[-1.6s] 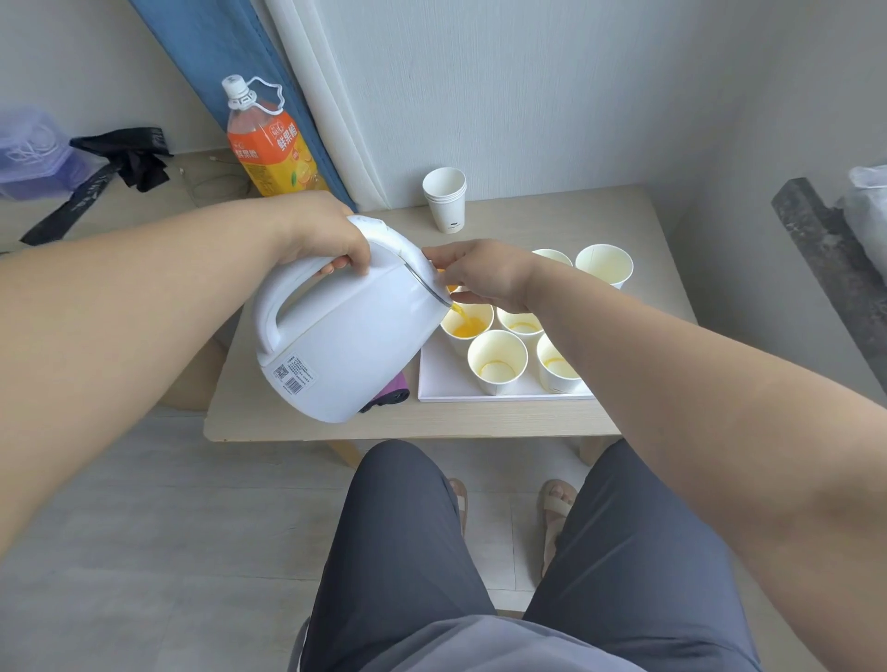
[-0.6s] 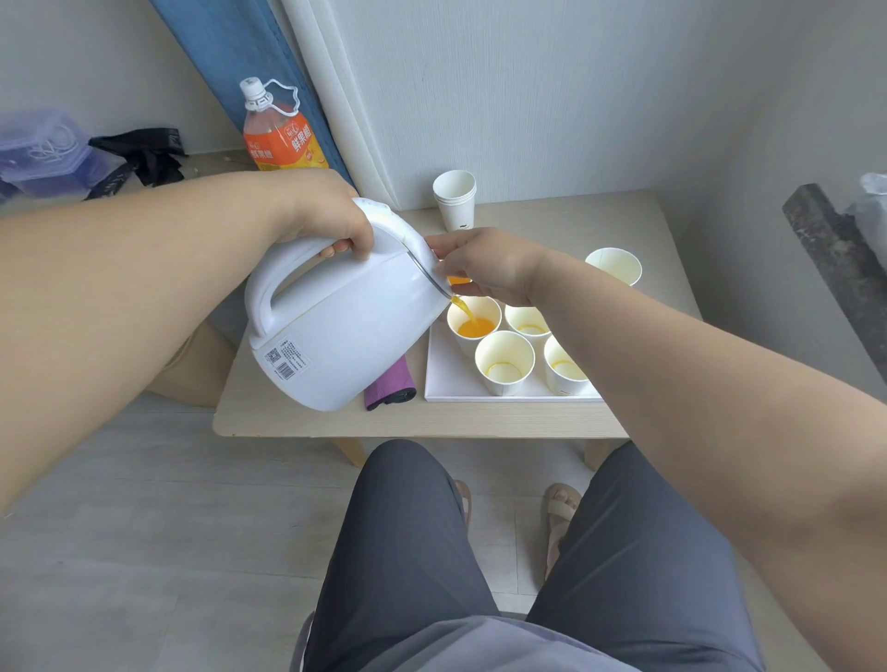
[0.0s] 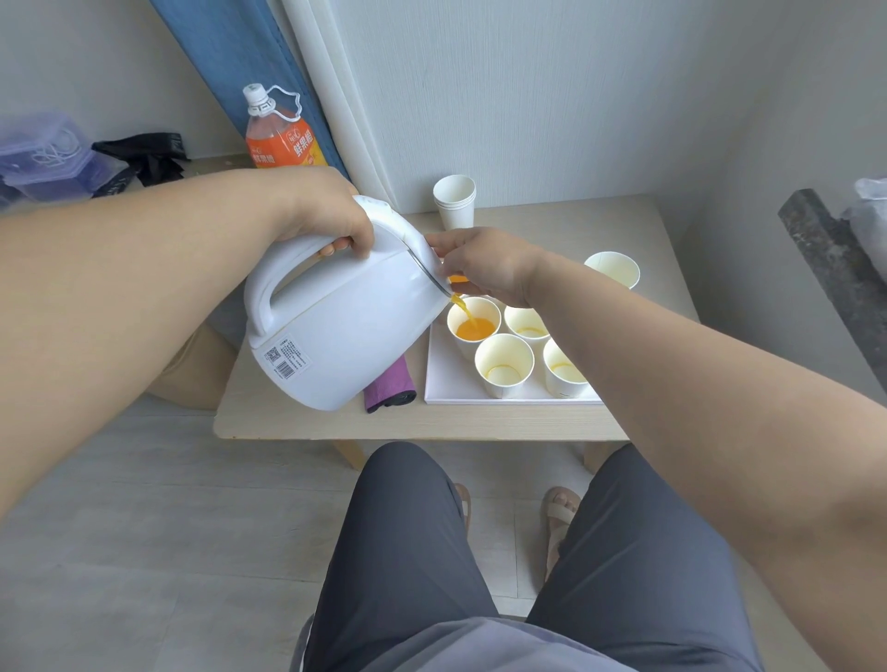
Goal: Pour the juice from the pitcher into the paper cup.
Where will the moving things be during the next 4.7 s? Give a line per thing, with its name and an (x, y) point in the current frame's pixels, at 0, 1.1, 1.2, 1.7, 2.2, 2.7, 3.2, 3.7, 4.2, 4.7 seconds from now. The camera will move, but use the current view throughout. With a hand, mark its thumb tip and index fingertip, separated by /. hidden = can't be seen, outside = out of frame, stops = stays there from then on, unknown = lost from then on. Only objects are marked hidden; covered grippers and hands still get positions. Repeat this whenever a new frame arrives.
white electric kettle: (346, 310) (343, 303) (343, 302) (346, 302) (347, 298) (351, 295) (354, 292) (356, 294) (381, 320) (395, 329)
left hand: (360, 255)/(348, 245) (353, 244)/(344, 235) (356, 245)/(342, 234) (360, 243)/(345, 232) (363, 241)/(347, 232) (369, 240)/(352, 228) (371, 237)/(358, 225) (372, 238)/(359, 224) (392, 273)/(376, 264) (391, 285)/(384, 271)
right hand: (449, 277)/(401, 260) (438, 267)/(403, 250) (427, 259)/(404, 250) (429, 264)/(408, 239) (431, 262)/(412, 236) (435, 260)/(416, 231) (438, 257)/(421, 233) (442, 260)/(422, 231) (440, 286)/(439, 257) (446, 284)/(445, 258)

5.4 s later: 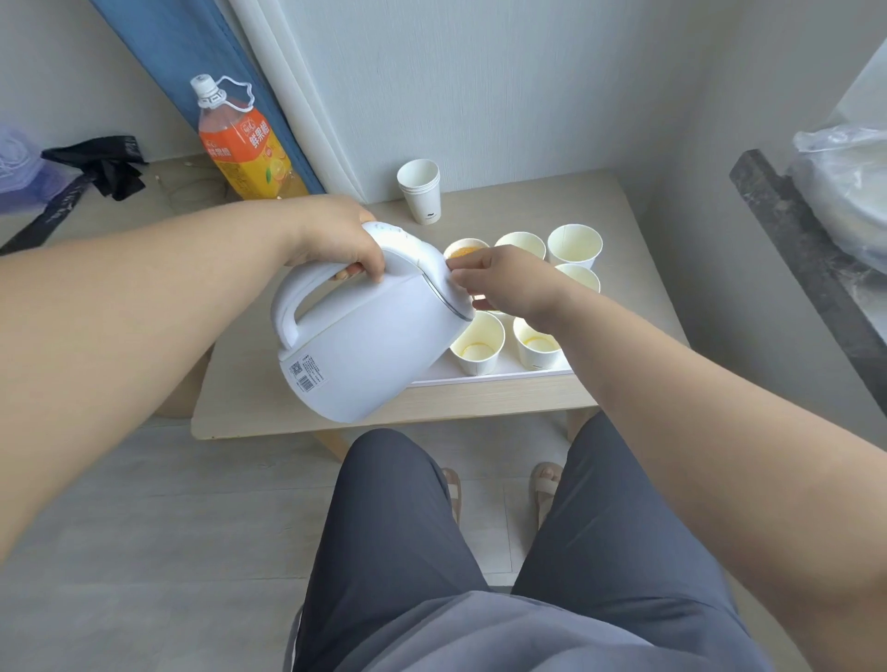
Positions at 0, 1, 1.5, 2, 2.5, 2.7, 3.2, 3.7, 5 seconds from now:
white electric kettle: (371, 328) (374, 335) (364, 331) (357, 327) (351, 326) (348, 325) (347, 319) (344, 319) (340, 302)
left hand: (374, 278)/(369, 263) (398, 284)/(390, 274) (387, 278)/(381, 270) (383, 272)/(378, 267) (379, 268)/(371, 267) (377, 266)/(370, 263) (379, 261)/(371, 258) (379, 261)/(369, 258) (379, 247)/(370, 249)
right hand: (453, 281)/(444, 278) (451, 297)/(451, 290) (442, 292)/(449, 284) (441, 288)/(444, 271) (438, 288)/(440, 270) stops

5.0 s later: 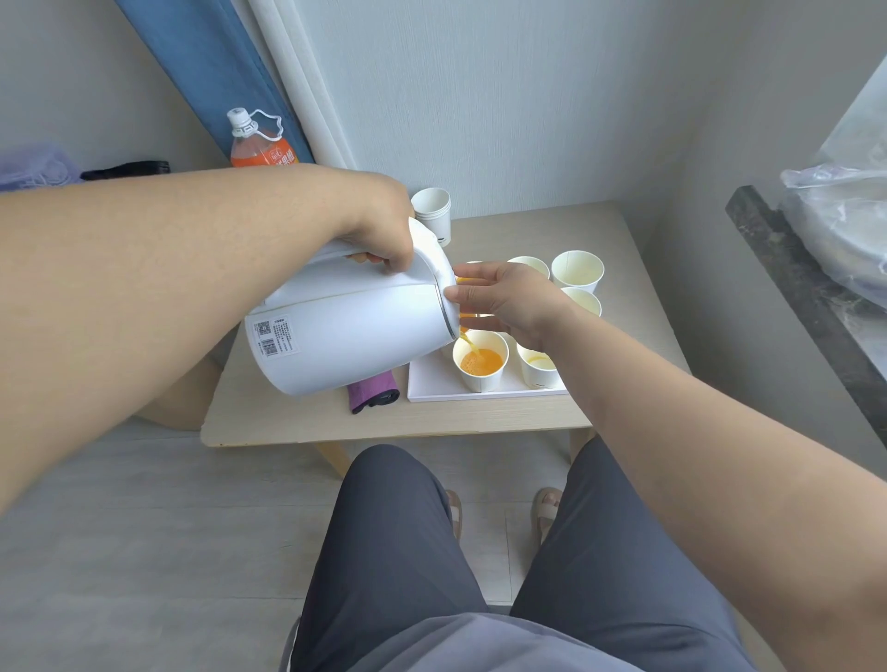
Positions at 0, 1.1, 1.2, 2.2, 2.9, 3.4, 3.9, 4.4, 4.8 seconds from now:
white electric kettle: (353, 312) (355, 303) (355, 303) (356, 293) (355, 289) (356, 290) (366, 299) (377, 319) (389, 323)
left hand: (392, 262)/(384, 263) (396, 255)/(389, 256) (398, 256)/(390, 256) (405, 247)/(395, 248) (405, 241)/(396, 242) (406, 243)/(397, 244) (412, 250)/(404, 254) (417, 273)/(410, 276) (427, 274)/(419, 279)
right hand: (444, 296)/(446, 278) (448, 293)/(448, 273) (448, 293)/(450, 273) (453, 287)/(449, 262) (453, 286)/(449, 260) (451, 288)/(451, 261) (457, 295)/(457, 271) (461, 309)/(461, 289) (469, 312)/(465, 294)

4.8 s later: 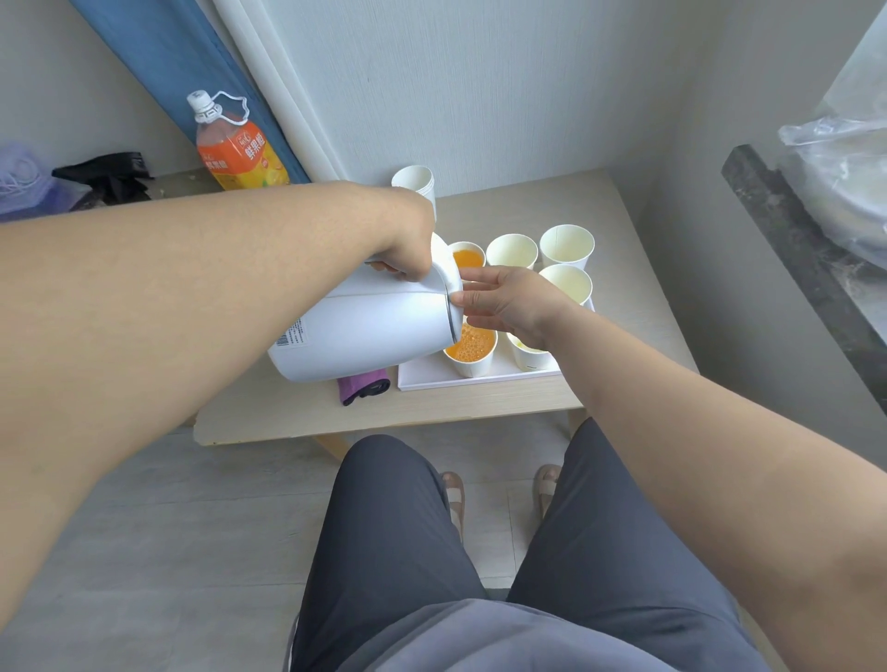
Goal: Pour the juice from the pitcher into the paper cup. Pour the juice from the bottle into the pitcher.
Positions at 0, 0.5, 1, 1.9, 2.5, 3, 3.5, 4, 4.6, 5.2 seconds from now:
white electric kettle: (367, 314) (373, 319) (366, 330) (202, 367) (223, 344) (227, 339) (212, 348) (241, 343) (279, 330) (279, 330)
large orange juice bottle: (240, 154) (240, 154) (240, 154) (240, 154) (240, 154) (240, 154) (240, 154) (240, 154) (240, 154) (244, 177)
left hand: (403, 262)/(396, 267) (404, 264)/(399, 271) (353, 284)/(346, 267) (174, 366)/(160, 357) (222, 371)/(211, 370) (227, 337)/(199, 305) (191, 359)/(123, 322) (193, 356)/(153, 324) (153, 314)/(169, 290) (237, 148)/(189, 142)
right hand: (450, 299)/(447, 279) (455, 300)/(452, 281) (418, 272)/(415, 245) (239, 324)/(281, 315) (202, 304)/(259, 308) (239, 286)/(248, 298) (250, 287)/(266, 307) (284, 278)/(283, 305) (286, 239)/(305, 258) (204, 99)/(218, 84)

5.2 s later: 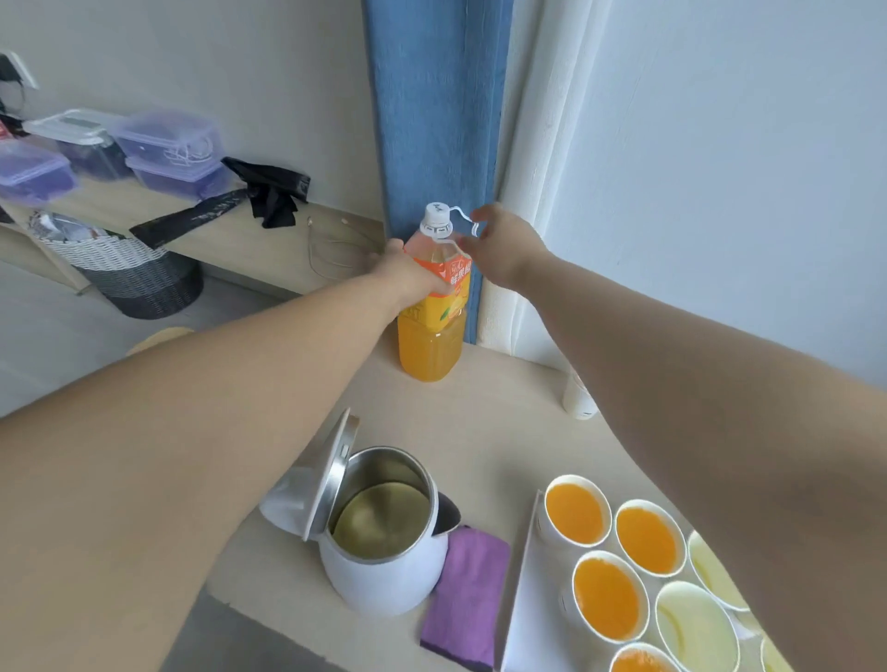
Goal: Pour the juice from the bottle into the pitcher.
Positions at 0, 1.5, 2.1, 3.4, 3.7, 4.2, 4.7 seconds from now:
large orange juice bottle: (434, 302) (480, 413) stops
white bottle cap: (437, 213) hidden hidden hidden (489, 312) stops
left hand: (457, 286)/(400, 245) (510, 400)/(464, 348) (510, 401)/(457, 344) stops
right hand: (456, 229)/(472, 212) (467, 301)/(512, 324) (461, 298)/(516, 326) (468, 301)/(523, 328) (495, 329)/(487, 301) (464, 312)/(524, 329) (513, 327)/(475, 308)

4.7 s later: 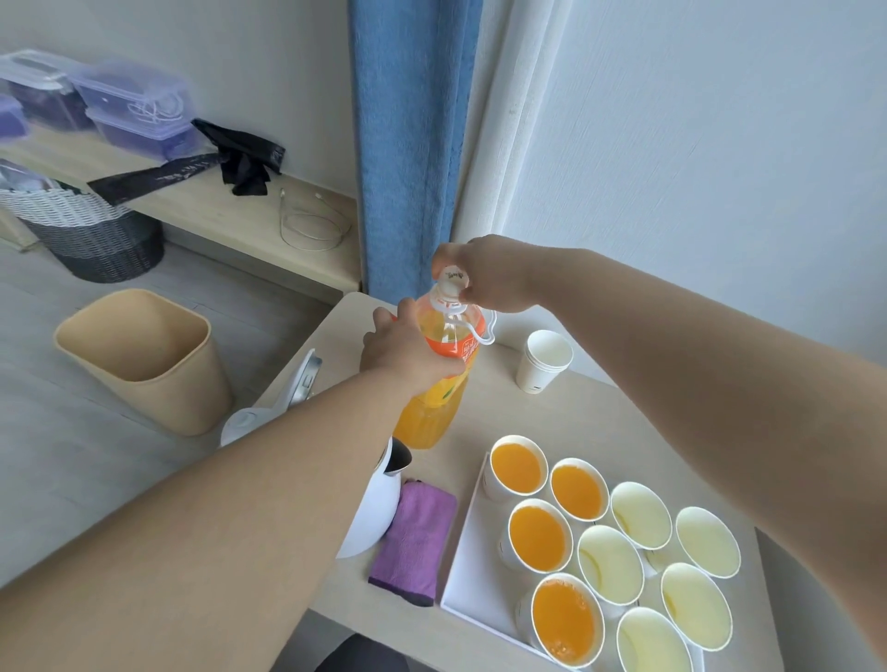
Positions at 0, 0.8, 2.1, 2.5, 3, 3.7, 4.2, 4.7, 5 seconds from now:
large orange juice bottle: (438, 373) (437, 372) (538, 442) outside outside outside outside outside outside
white bottle cap: (452, 273) (470, 239) (677, 375) (634, 583) outside outside outside stops
left hand: (464, 361)/(415, 305) (464, 360)/(415, 306) (612, 431)/(525, 299) outside/(550, 570) outside/(550, 646) outside/(521, 646) outside outside/(600, 550) outside/(594, 543)
right hand: (468, 290)/(436, 272) (457, 244)/(463, 246) (694, 346)/(652, 376) (663, 623)/(650, 628) outside outside outside outside/(641, 647) outside/(653, 551)

